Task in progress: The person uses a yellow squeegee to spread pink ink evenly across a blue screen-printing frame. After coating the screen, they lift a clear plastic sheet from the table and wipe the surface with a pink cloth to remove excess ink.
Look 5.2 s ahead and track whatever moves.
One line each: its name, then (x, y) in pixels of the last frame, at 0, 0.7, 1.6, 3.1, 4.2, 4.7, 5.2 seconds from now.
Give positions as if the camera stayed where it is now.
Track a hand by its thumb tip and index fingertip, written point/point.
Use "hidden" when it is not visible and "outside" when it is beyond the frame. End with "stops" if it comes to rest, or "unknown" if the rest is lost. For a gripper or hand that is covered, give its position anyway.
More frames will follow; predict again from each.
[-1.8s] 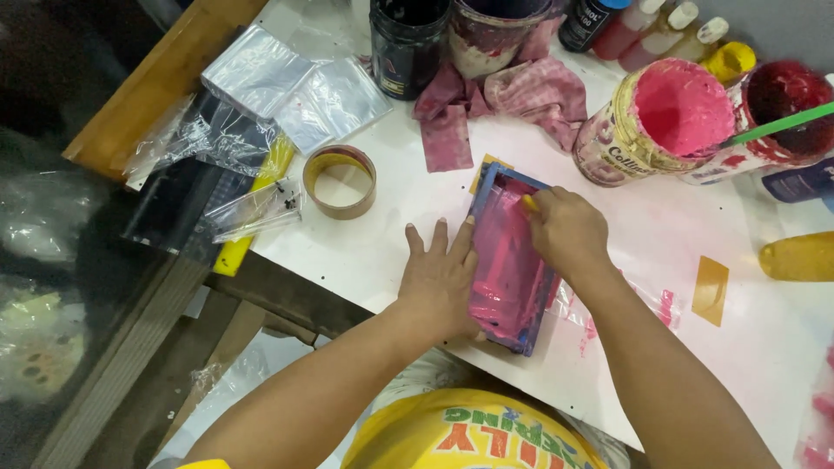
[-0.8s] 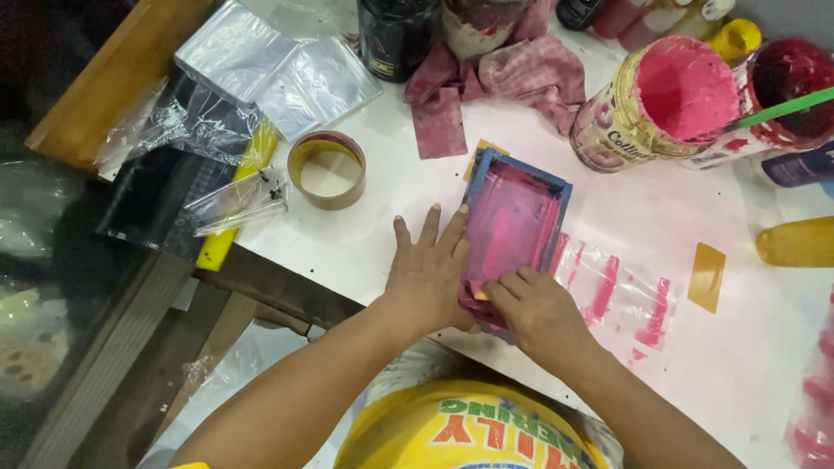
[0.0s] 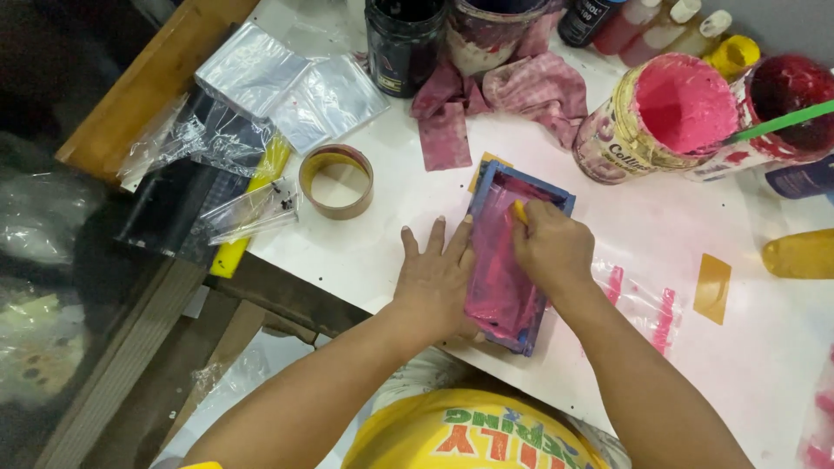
yellow squeegee: (520, 212) (519, 189) (514, 250) (519, 201) (523, 202) (514, 210) (506, 192)
right hand: (521, 222)/(528, 224) (533, 196)/(532, 196) (525, 260)/(523, 252) (531, 203)/(530, 208) (522, 212)/(534, 210) (523, 220)/(526, 220) (518, 198)/(512, 196)

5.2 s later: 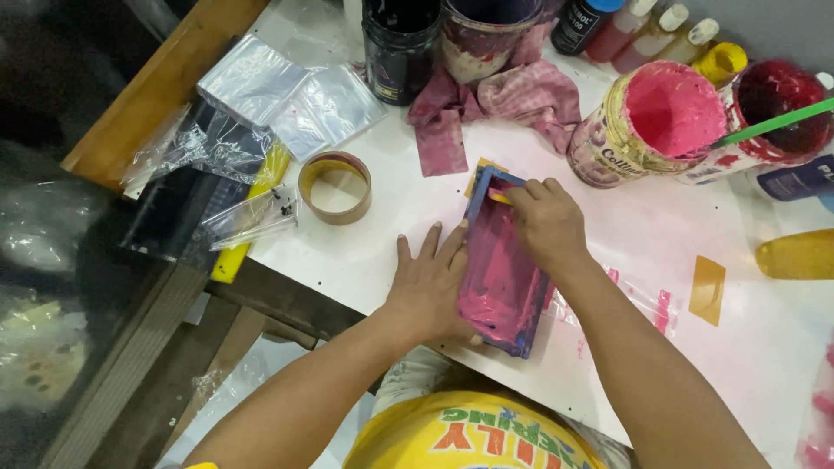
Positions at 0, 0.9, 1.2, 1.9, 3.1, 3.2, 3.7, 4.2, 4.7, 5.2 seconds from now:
yellow squeegee: (502, 197) (527, 228) (524, 211) (505, 207) (510, 204) (508, 221) (487, 302) (515, 247) (516, 214) (505, 210)
right hand: (514, 203)/(508, 201) (533, 236)/(534, 232) (522, 218)/(533, 220) (515, 220)/(519, 219) (523, 204)/(521, 210) (521, 224)/(518, 226) (502, 311)/(502, 314) (522, 251)/(523, 245) (516, 225)/(526, 223) (518, 217)/(518, 220)

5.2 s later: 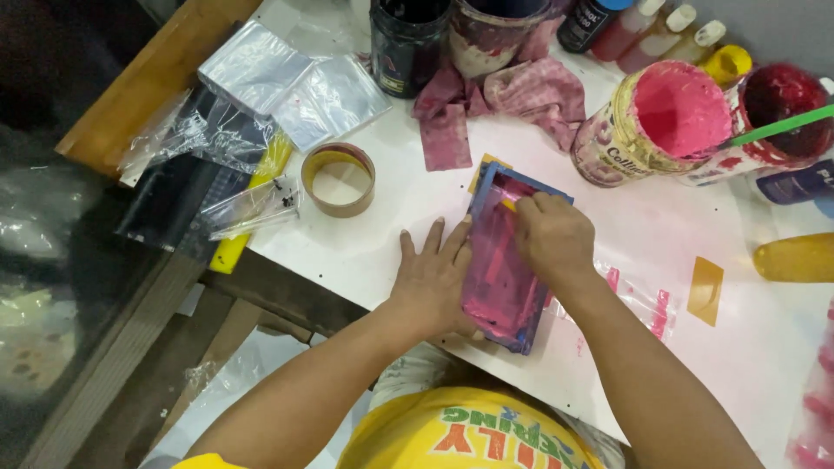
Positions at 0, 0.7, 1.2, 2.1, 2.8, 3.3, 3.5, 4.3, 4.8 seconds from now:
yellow squeegee: (509, 206) (513, 196) (487, 292) (514, 206) (533, 193) (507, 232) (484, 309) (524, 202) (517, 208)
right hand: (522, 212)/(523, 216) (530, 197)/(526, 201) (503, 305)/(495, 300) (517, 217)/(525, 217) (541, 203)/(546, 196) (521, 236)/(519, 237) (502, 315)/(498, 315) (521, 211)/(532, 215) (523, 219)/(530, 216)

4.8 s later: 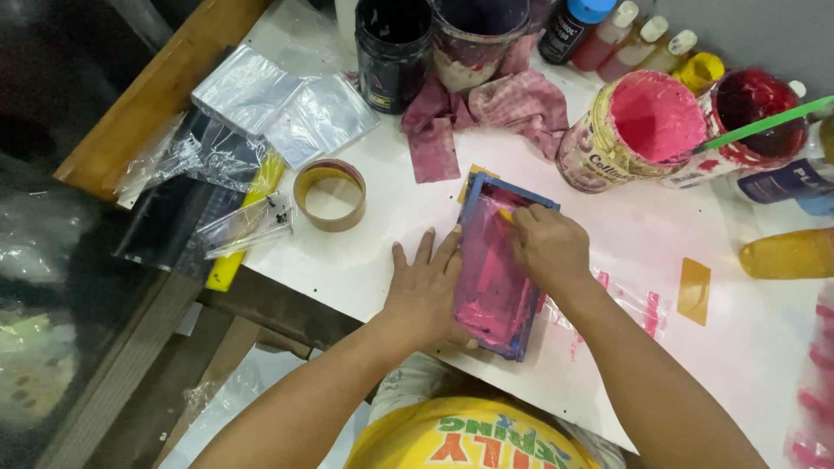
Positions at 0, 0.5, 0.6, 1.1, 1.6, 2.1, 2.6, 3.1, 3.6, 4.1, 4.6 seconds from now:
yellow squeegee: (507, 216) (498, 201) (497, 214) (488, 293) (517, 209) (504, 215) (508, 197) (482, 307) (530, 210) (520, 202) (531, 245)
right hand: (513, 227)/(519, 225) (508, 206)/(512, 208) (511, 218)/(512, 223) (494, 303)/(498, 296) (515, 219)/(527, 220) (511, 230)/(517, 231) (522, 202)/(522, 204) (498, 315)/(496, 317) (536, 223)/(542, 225) (523, 213)/(530, 212) (534, 254)/(544, 231)

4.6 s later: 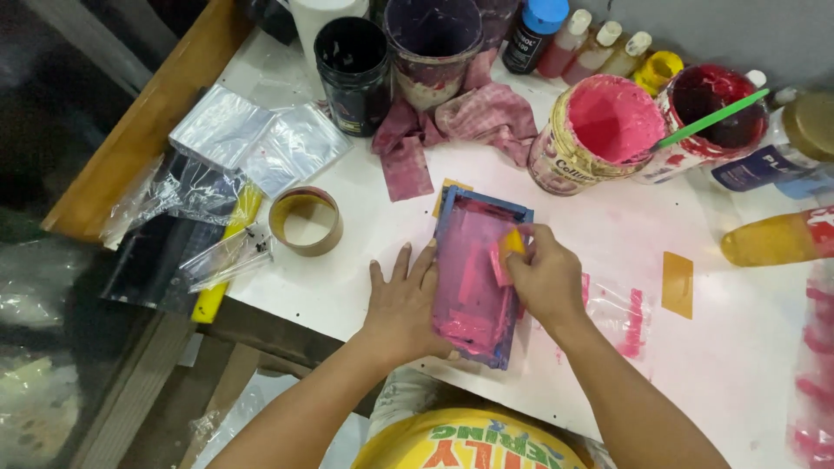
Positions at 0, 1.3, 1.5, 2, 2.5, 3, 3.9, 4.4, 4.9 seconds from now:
yellow squeegee: (509, 250) (460, 337) (292, 289) stops
blue screen-printing frame: (477, 276) (477, 276) (477, 276) (477, 276) (477, 276) (477, 276) (471, 278) (458, 276) (316, 226)
left hand: (453, 356)/(435, 266) (428, 277)/(420, 246) (405, 266)/(396, 245) (419, 263)/(412, 256) (435, 273)/(419, 267) (436, 270)/(416, 275) (433, 265)/(419, 271) (418, 254)/(408, 260) (266, 209)/(250, 220)
right hand: (512, 259)/(520, 235) (471, 354)/(476, 337) (588, 364)/(589, 352) (665, 371)/(673, 368) (663, 366)/(667, 354) (640, 366)/(649, 344) (636, 348)/(639, 326) stops

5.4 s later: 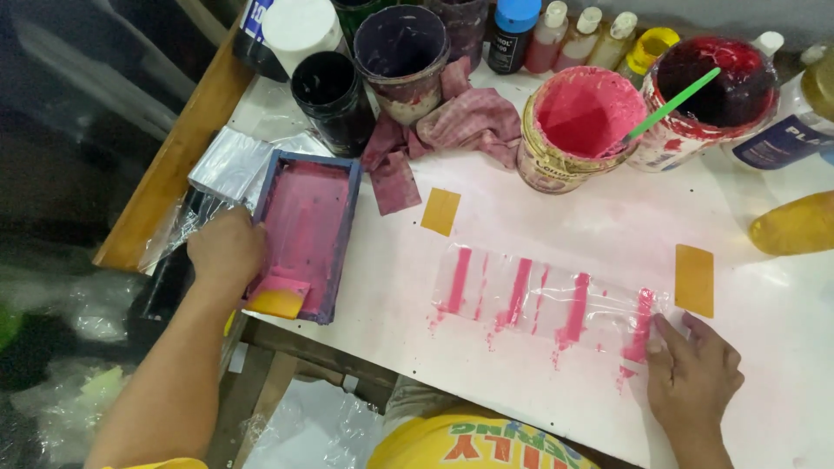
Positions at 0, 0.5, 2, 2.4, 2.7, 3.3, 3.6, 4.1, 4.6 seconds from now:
clear plastic sheet with pink stripes: (547, 300) (547, 300) (547, 300) (546, 301) (546, 299) (552, 302) (551, 304) (602, 326) outside
left hand: (262, 224)/(250, 232) (267, 227)/(254, 237) (443, 251)/(445, 240) (446, 251)/(447, 241) (446, 247)/(442, 246) (449, 250)/(445, 250) (447, 254)/(443, 252) (489, 248)/(483, 244) (747, 235)/(733, 243)
right hand: (654, 343)/(656, 322) (654, 342)/(659, 319) (664, 310)/(671, 298) (662, 307)/(662, 305) (665, 302)/(666, 305) (662, 297)/(661, 289) (662, 301)/(660, 301) (733, 342)/(724, 339) outside

